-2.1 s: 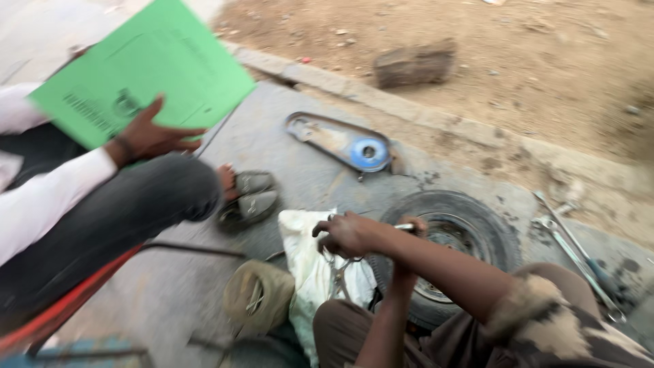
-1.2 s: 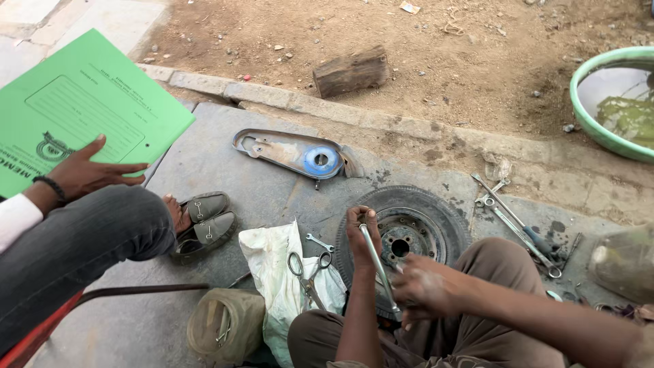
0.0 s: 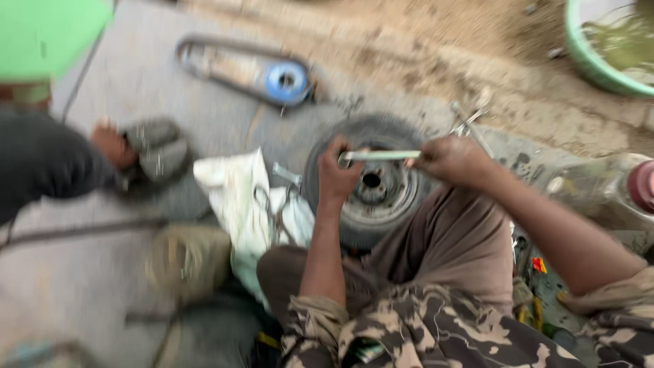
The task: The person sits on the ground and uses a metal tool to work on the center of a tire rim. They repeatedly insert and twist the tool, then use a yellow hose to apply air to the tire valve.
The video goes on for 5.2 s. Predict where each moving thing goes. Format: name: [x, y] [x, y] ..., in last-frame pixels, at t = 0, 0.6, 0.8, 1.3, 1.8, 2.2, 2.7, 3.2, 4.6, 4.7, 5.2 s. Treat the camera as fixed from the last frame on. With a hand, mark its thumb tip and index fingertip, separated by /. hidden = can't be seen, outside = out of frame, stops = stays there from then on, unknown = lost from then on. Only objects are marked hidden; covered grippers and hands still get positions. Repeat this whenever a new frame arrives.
L-shaped metal socket wrench: [378, 155] [384, 169] [385, 158] [397, 188] [418, 191] [340, 225] [409, 233] [407, 181] [406, 193] [401, 190] [406, 200]
left hand: [365, 150]/[346, 156] [371, 135]/[368, 140] [366, 134]/[368, 137] [378, 172]/[379, 172] [401, 185]/[399, 184] [401, 191]/[393, 187] [396, 189]/[393, 188] [392, 188]/[387, 186] [381, 184]/[378, 191] [382, 185]/[379, 192] [387, 184]/[384, 188]
right hand: [408, 168]/[424, 159] [403, 181]/[416, 184] [410, 162]/[416, 153] [425, 198]/[431, 184] [457, 187]/[462, 183] [346, 246]/[346, 242] [439, 271]/[439, 266] [442, 153]/[436, 144] [445, 167]/[449, 162] [428, 188]/[448, 181] [421, 209]/[434, 202]

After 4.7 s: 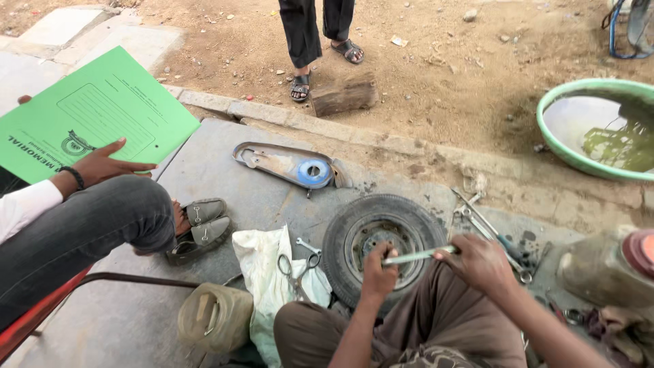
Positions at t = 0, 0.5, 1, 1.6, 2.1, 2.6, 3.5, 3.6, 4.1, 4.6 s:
L-shaped metal socket wrench: [414, 257] [417, 265] [424, 276] [443, 239] [393, 191] [378, 191] [454, 230] [451, 236] [366, 198] [468, 212]
left hand: [396, 250]/[394, 256] [400, 248]/[398, 253] [413, 255]/[409, 260] [413, 236]/[415, 241] [393, 195]/[396, 193] [403, 199]/[396, 191] [442, 223]/[441, 207] [463, 232]/[437, 211] [373, 200]/[396, 200] [436, 205]/[443, 200]
right hand: [440, 257]/[459, 253] [429, 273]/[443, 269] [446, 283]/[458, 283] [522, 276]/[513, 276] [516, 283]/[508, 282] [512, 283]/[509, 282] [505, 282]/[504, 282] [505, 282]/[504, 282] [498, 282]/[502, 280] [495, 282]/[499, 279]

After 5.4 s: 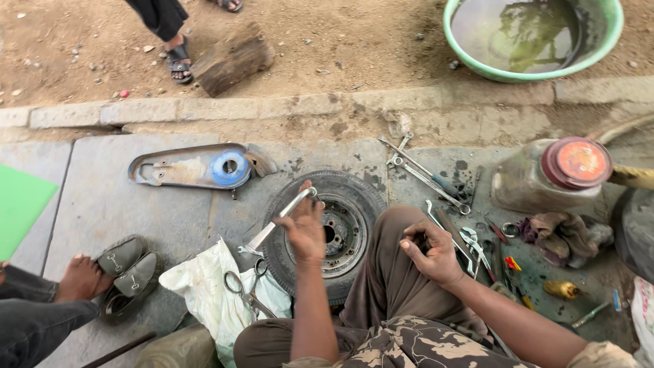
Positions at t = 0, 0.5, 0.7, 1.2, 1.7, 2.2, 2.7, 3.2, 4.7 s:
L-shaped metal socket wrench: [280, 218] [293, 163] [322, 148] [343, 166] [325, 204] [306, 199] [357, 136] [368, 165] [373, 153]
left hand: [274, 216]/[303, 188] [321, 179]/[311, 174] [317, 185]/[317, 172] [333, 175]/[335, 164] [320, 171]/[311, 168] [343, 165]/[339, 178] [372, 178]/[358, 161] [352, 168]/[337, 165] [359, 162]/[360, 162]
right hand: [403, 243]/[409, 234] [404, 247]/[412, 236] [405, 223]/[409, 222] [336, 144]/[333, 140] [339, 256]/[330, 230] [245, 248]/[246, 239] [327, 95]/[339, 105] [393, 153]/[417, 154] [398, 151]/[394, 142]

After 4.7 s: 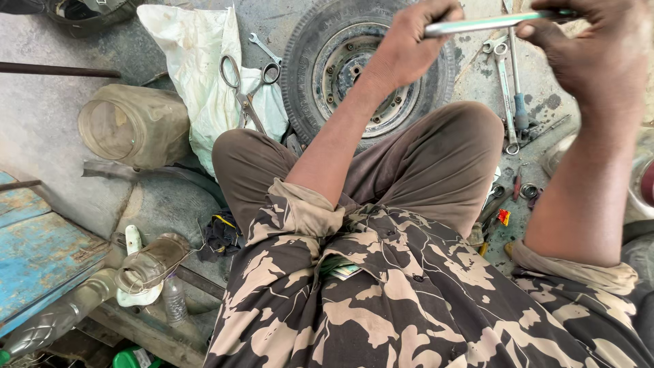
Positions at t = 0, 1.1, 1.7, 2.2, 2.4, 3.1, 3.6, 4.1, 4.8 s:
L-shaped metal socket wrench: [485, 24] [490, 40] [428, 3] [366, 92] [332, 56] [428, 0] [439, 38] [399, 92] [382, 55]
left hand: [447, 27]/[450, 26] [446, 47]/[443, 20] [409, 63]/[405, 49] [394, 52]/[402, 18] [404, 64]/[393, 29] [392, 22]/[393, 15] [415, 43]/[419, 30] [419, 25]/[411, 19] [426, 32]/[417, 50]
right hand: [532, 41]/[539, 24] [579, 47]/[576, 55] outside [346, 149]/[350, 133] [301, 86]/[301, 78] [444, 118]/[449, 131] [495, 6]/[493, 21] [352, 147]/[382, 110] [257, 82]/[294, 75]

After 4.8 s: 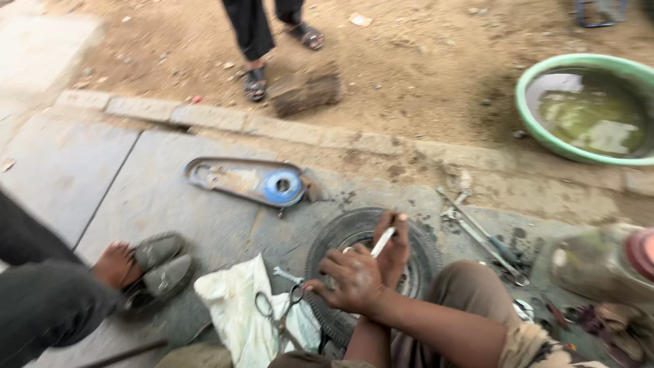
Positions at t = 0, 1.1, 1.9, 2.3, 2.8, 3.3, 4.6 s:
L-shaped metal socket wrench: [381, 243] [368, 240] [378, 249] [334, 259] [402, 253] [416, 302] [395, 305]
left hand: [403, 218]/[404, 229] [312, 233]/[326, 248] [353, 226]/[359, 234] [343, 264]/[352, 272] [365, 265]/[376, 254] [427, 294]/[397, 282] [377, 271]/[375, 257]
right hand: [305, 294]/[328, 279] [366, 248]/[371, 230] [478, 299]/[477, 296] [487, 307]/[485, 302] [482, 299]/[484, 294] [476, 286]/[476, 279] outside/[406, 319]

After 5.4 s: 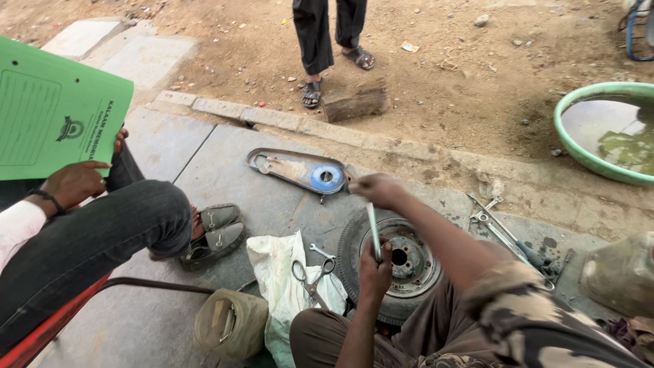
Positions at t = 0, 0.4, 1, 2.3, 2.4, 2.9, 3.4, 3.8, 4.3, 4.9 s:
L-shaped metal socket wrench: [374, 230] [413, 253] [418, 270] [418, 258] [419, 260] [420, 268] [424, 254] [431, 234] [429, 219] [412, 251]
left hand: [389, 244]/[387, 246] [385, 242]/[387, 243] [400, 246]/[397, 246] [404, 239]/[399, 242] [409, 236]/[403, 238] [414, 241]/[412, 246] [417, 228]/[414, 230] [420, 221]/[420, 223] [419, 217]/[424, 219] [416, 218]/[404, 203]
right hand: [352, 188]/[358, 189] [437, 259]/[455, 256] [438, 282]/[453, 287] [440, 270]/[447, 267] [438, 278]/[443, 280] [432, 287]/[438, 289] [439, 277]/[441, 265] [456, 244]/[451, 233] [457, 216]/[451, 209] [490, 328]/[494, 317]

